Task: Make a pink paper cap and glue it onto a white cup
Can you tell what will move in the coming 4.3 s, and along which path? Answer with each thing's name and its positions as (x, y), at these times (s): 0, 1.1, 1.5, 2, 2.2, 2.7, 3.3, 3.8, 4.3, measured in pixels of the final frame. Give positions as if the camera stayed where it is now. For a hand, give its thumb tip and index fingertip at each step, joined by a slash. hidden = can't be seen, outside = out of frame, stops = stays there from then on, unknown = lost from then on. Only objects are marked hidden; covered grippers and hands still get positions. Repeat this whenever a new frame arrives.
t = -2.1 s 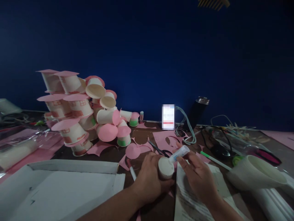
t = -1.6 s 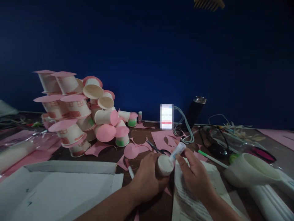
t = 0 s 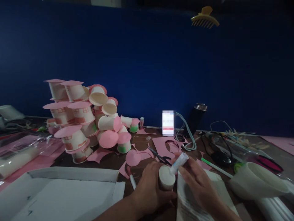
white paper cup: (166, 178) (166, 178) (165, 176) (165, 178) (165, 177) (163, 173) (166, 179) stops
left hand: (172, 195)/(167, 170) (170, 193)/(166, 164) (168, 188)/(163, 161) (173, 197)/(163, 173) (171, 194)/(163, 171) (165, 189)/(164, 167) (168, 201)/(168, 171) stops
right hand: (180, 166)/(175, 155) (179, 164)/(176, 149) (182, 163)/(176, 151) (181, 165)/(174, 154) (182, 164)/(176, 153) (180, 166)/(177, 149) (181, 165)/(175, 153) (180, 163)/(177, 149) (180, 161)/(178, 153)

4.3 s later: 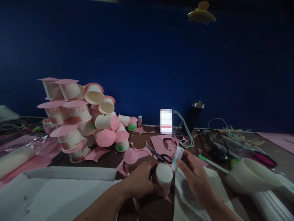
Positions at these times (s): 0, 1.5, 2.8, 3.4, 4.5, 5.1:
white and blue glue stick: (177, 158) (181, 161) (180, 160) (178, 159) (178, 159) (183, 157)
left hand: (164, 197)/(166, 170) (166, 195)/(164, 168) (164, 192)/(164, 168) (172, 203)/(156, 155) (162, 192)/(162, 158) (163, 169)/(158, 151)
right hand: (177, 158)/(175, 151) (175, 160)/(176, 156) (178, 162)/(174, 157) (179, 157)/(174, 150) (177, 160)/(176, 144) (183, 153)/(182, 154)

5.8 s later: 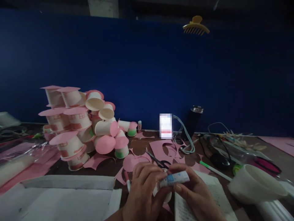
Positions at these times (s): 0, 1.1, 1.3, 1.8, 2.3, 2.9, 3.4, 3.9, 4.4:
white paper cup: (165, 193) (165, 193) (165, 193) (165, 193) (165, 193) (165, 193) (163, 183) (164, 183) (167, 183)
white and blue glue stick: (175, 179) (170, 176) (171, 177) (170, 175) (170, 175) (181, 162) (180, 168) (178, 166) (179, 165)
left hand: (167, 187)/(167, 176) (164, 183)/(166, 174) (165, 183)/(167, 175) (163, 181)/(164, 174) (163, 181)/(164, 174) (176, 203)/(154, 158) (167, 199)/(161, 176) (168, 199)/(161, 174) (167, 196)/(160, 173)
right hand: (175, 183)/(173, 168) (178, 173)/(180, 181) (182, 173)/(177, 174) (179, 173)/(174, 168) (177, 179)/(173, 161) (182, 163)/(183, 169) (180, 167)/(178, 168) (177, 167)/(178, 173) (178, 163)/(180, 170)

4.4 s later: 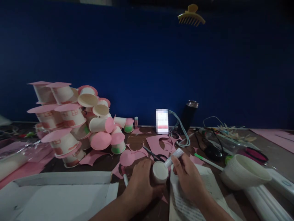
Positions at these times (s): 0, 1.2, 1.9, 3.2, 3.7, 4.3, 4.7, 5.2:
white and blue glue stick: (174, 158) (174, 159) (167, 169) (178, 157) (172, 158) (172, 157) (171, 159) (179, 155)
left hand: (162, 187)/(156, 166) (162, 185)/(158, 166) (160, 184)/(160, 167) (160, 187)/(161, 163) (161, 188)/(163, 164) (162, 189)/(164, 166) (162, 190)/(163, 165) (163, 190)/(161, 165)
right hand: (172, 155)/(174, 163) (173, 160)/(172, 163) (168, 171)/(160, 162) (175, 160)/(172, 150) (170, 160)/(168, 157) (171, 159)/(169, 155) (170, 162)/(167, 154) (177, 155)/(177, 157)

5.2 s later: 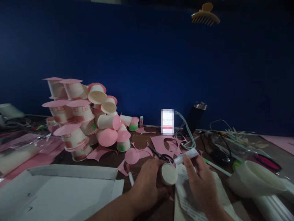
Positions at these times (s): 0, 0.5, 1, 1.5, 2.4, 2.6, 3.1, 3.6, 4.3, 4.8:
white paper cup: (168, 175) (164, 170) (164, 170) (163, 170) (163, 173) (162, 176) (156, 180) (155, 177) (154, 180) (154, 180)
white and blue glue stick: (186, 157) (198, 155) (192, 153) (197, 155) stops
left hand: (168, 191)/(166, 166) (165, 181)/(160, 159) (165, 182)/(161, 159) (166, 183)/(159, 156) (149, 150)/(146, 145) (132, 149)/(134, 150) (135, 163)/(130, 155) (132, 160)/(130, 150) (131, 162)/(132, 148) (132, 165)/(132, 148)
right hand: (184, 156)/(183, 159) (200, 148)/(197, 154) (198, 150)/(196, 150) (167, 186)/(167, 157) (165, 187)/(162, 162) (166, 193)/(161, 165) (158, 203)/(153, 165) (155, 198)/(153, 161) (156, 195)/(155, 159) (156, 194)/(156, 159)

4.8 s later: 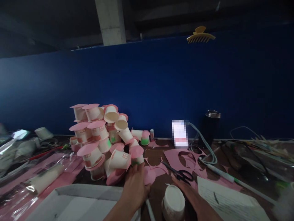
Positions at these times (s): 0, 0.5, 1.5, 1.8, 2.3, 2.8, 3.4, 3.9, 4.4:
pink paper cone cap: (149, 176) (149, 176) (149, 176) (150, 174) (148, 169) (169, 180) (178, 190) (179, 190) (180, 194)
left hand: (147, 185)/(145, 165) (151, 186)/(145, 163) (151, 181)/(148, 161) (150, 182)/(147, 159) (147, 166)/(144, 156) (160, 172)/(161, 173) (168, 179)/(166, 184) (170, 185)/(165, 187) (174, 207)/(172, 195)
right hand: outside/(172, 178) (179, 216)/(172, 179) outside/(172, 179) outside/(172, 179) outside/(172, 178) (194, 185)/(184, 176) (187, 189)/(190, 200) (190, 188)/(195, 201) (192, 189)/(197, 203)

